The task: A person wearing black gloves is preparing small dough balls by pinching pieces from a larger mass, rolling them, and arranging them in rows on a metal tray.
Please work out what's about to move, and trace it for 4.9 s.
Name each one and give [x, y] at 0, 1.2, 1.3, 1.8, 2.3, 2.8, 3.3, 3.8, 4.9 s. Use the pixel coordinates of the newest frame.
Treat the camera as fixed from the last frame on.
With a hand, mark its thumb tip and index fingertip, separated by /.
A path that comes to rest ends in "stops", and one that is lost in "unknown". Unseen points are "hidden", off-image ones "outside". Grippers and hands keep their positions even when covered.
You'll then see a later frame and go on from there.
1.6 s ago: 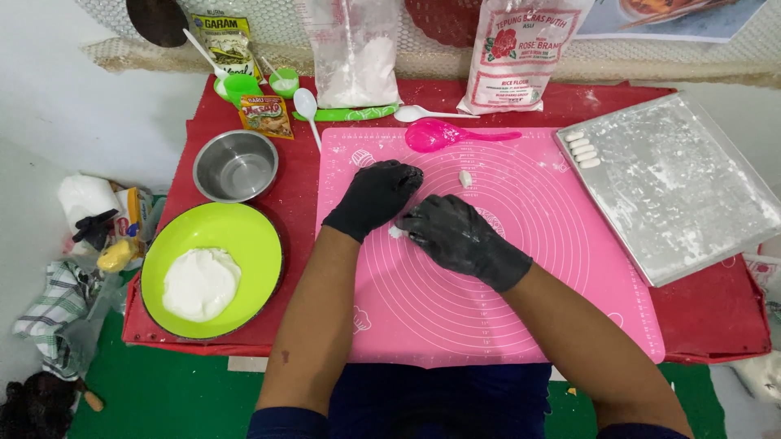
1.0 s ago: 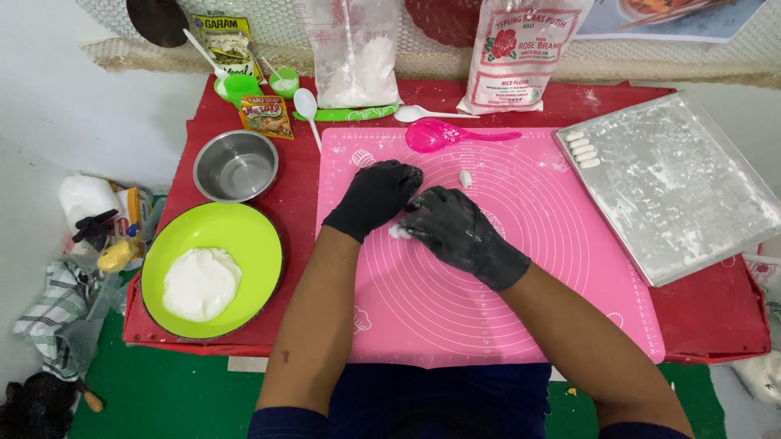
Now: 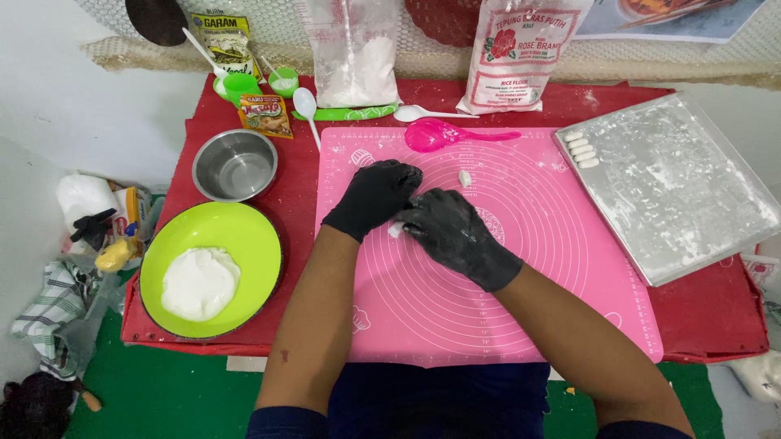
small white dough piece: [399, 226] [407, 226] [410, 215] [397, 246] [404, 240] [412, 236] [419, 231] hidden [401, 224]
right hand: [402, 229]/[400, 219] [408, 229]/[408, 222] [414, 220]/[411, 213] [402, 249]/[398, 241] [402, 247]/[406, 240] [388, 263]/[383, 254] [420, 234]/[424, 231] [403, 243]/[396, 236] [409, 229]/[406, 223]

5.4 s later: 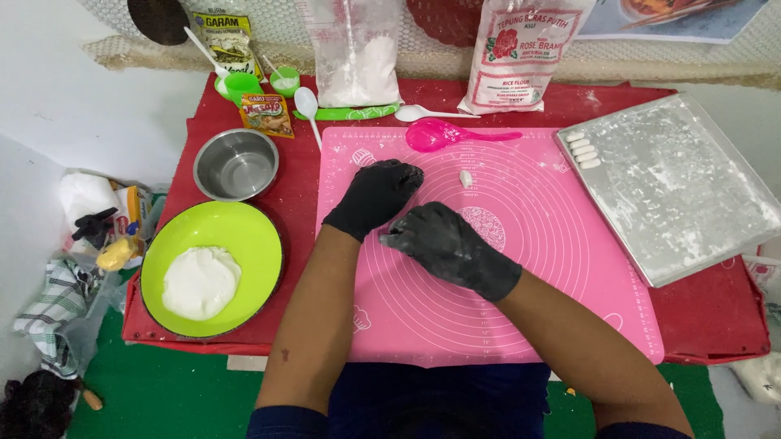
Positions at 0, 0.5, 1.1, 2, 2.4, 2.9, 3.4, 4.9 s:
small white dough piece: hidden hidden [417, 227] [419, 229] [452, 231] [446, 232] [439, 232] [503, 250]
right hand: [399, 246]/[391, 243] [417, 237]/[405, 227] [412, 235]/[421, 222] [419, 235]/[419, 229] [452, 241]/[458, 230] [412, 250]/[415, 247] [443, 219]/[442, 215] [490, 257]/[499, 243]

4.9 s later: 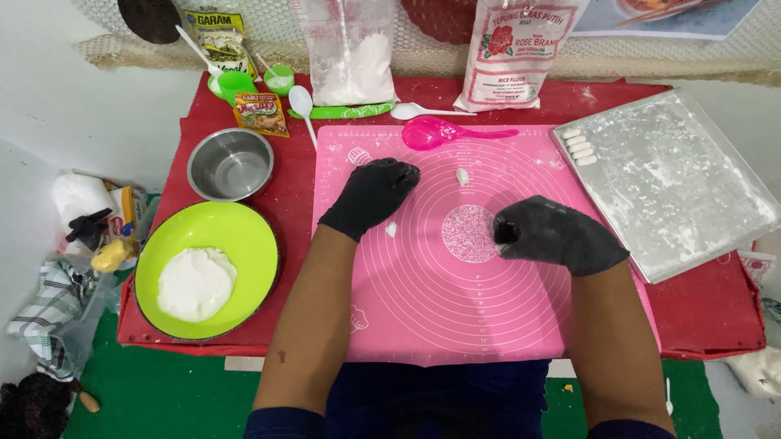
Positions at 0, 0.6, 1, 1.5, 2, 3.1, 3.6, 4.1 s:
small white dough piece: [500, 248] [486, 236] [477, 228] [466, 218] [476, 212] [467, 215] [454, 222] hidden
right hand: [488, 254]/[496, 241] [483, 230]/[490, 222] [486, 213]/[483, 190] [459, 224]/[462, 209] [463, 226]/[468, 220] [463, 221]/[462, 209] [446, 231]/[448, 215] [441, 238]/[443, 229]

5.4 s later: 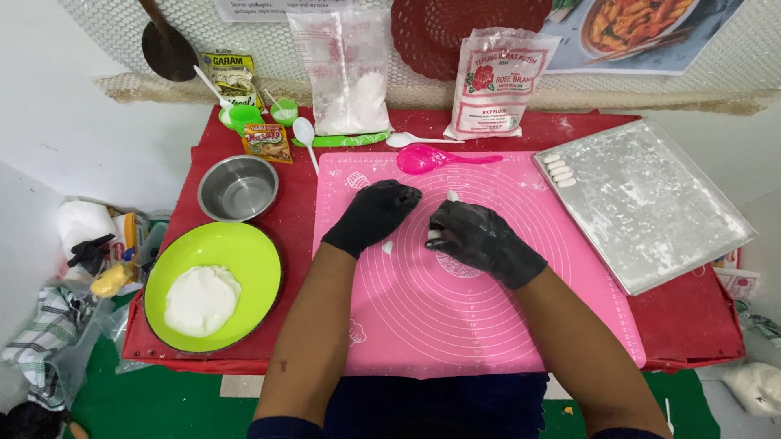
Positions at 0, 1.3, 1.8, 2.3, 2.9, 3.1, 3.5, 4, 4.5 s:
small white dough piece: [434, 234] [434, 223] [431, 223] [428, 222] [417, 233] [408, 245] [415, 249] [423, 242] [445, 251]
left hand: [418, 200]/[414, 197] [433, 235]/[438, 219] [405, 195]/[401, 195] stops
right hand: [429, 243]/[433, 228] [422, 231]/[427, 216] [425, 238]/[417, 236] [437, 225]/[431, 221] [419, 237]/[413, 233] [412, 252]/[407, 247] [404, 257]/[402, 251] [416, 253]/[417, 247] [436, 267]/[434, 251]

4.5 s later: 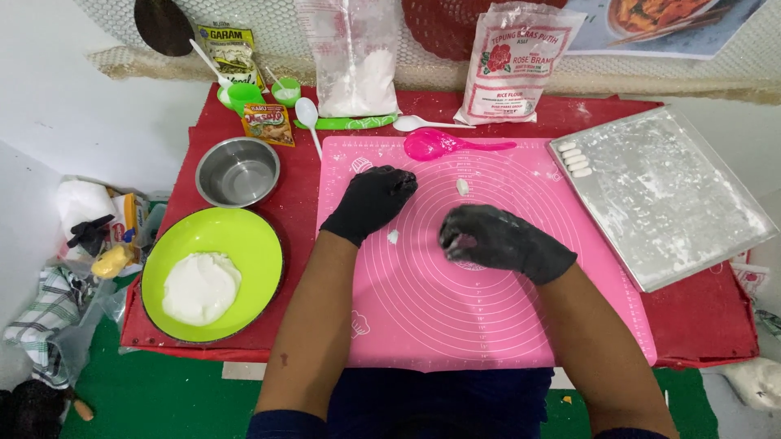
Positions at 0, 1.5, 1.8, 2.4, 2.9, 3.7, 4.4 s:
small white dough piece: [454, 245] [445, 214] [442, 216] [443, 215] [440, 222] [463, 252] hidden
left hand: [414, 184]/[408, 184] [434, 210]/[443, 205] [441, 223]/[449, 208] [441, 221]/[447, 206] [446, 236]/[452, 219] [421, 192]/[413, 194] [418, 191]/[411, 194]
right hand: [443, 261]/[441, 244] [438, 220]/[439, 200] [434, 221]/[429, 203] [433, 222]/[432, 204] [432, 231]/[435, 215] [490, 235]/[486, 204] [427, 249]/[429, 192]

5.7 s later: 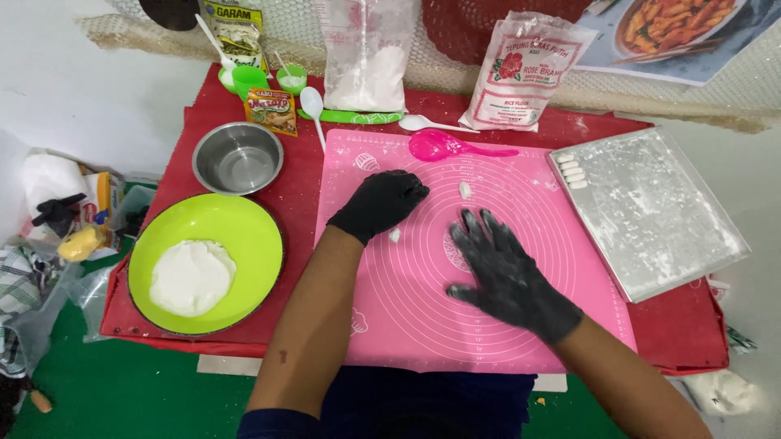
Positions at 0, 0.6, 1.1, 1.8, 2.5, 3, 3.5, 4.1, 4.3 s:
small white dough piece: hidden hidden hidden [452, 229] [462, 260] [465, 261] [468, 263] [449, 231] [457, 250]
right hand: [444, 292]/[451, 229] [442, 293]/[448, 228] [452, 304]/[459, 240] [428, 246]/[444, 183] [458, 329]/[463, 255] [428, 271]/[438, 207] [470, 328]/[477, 257] [436, 257]/[441, 191] [462, 304]/[459, 239]

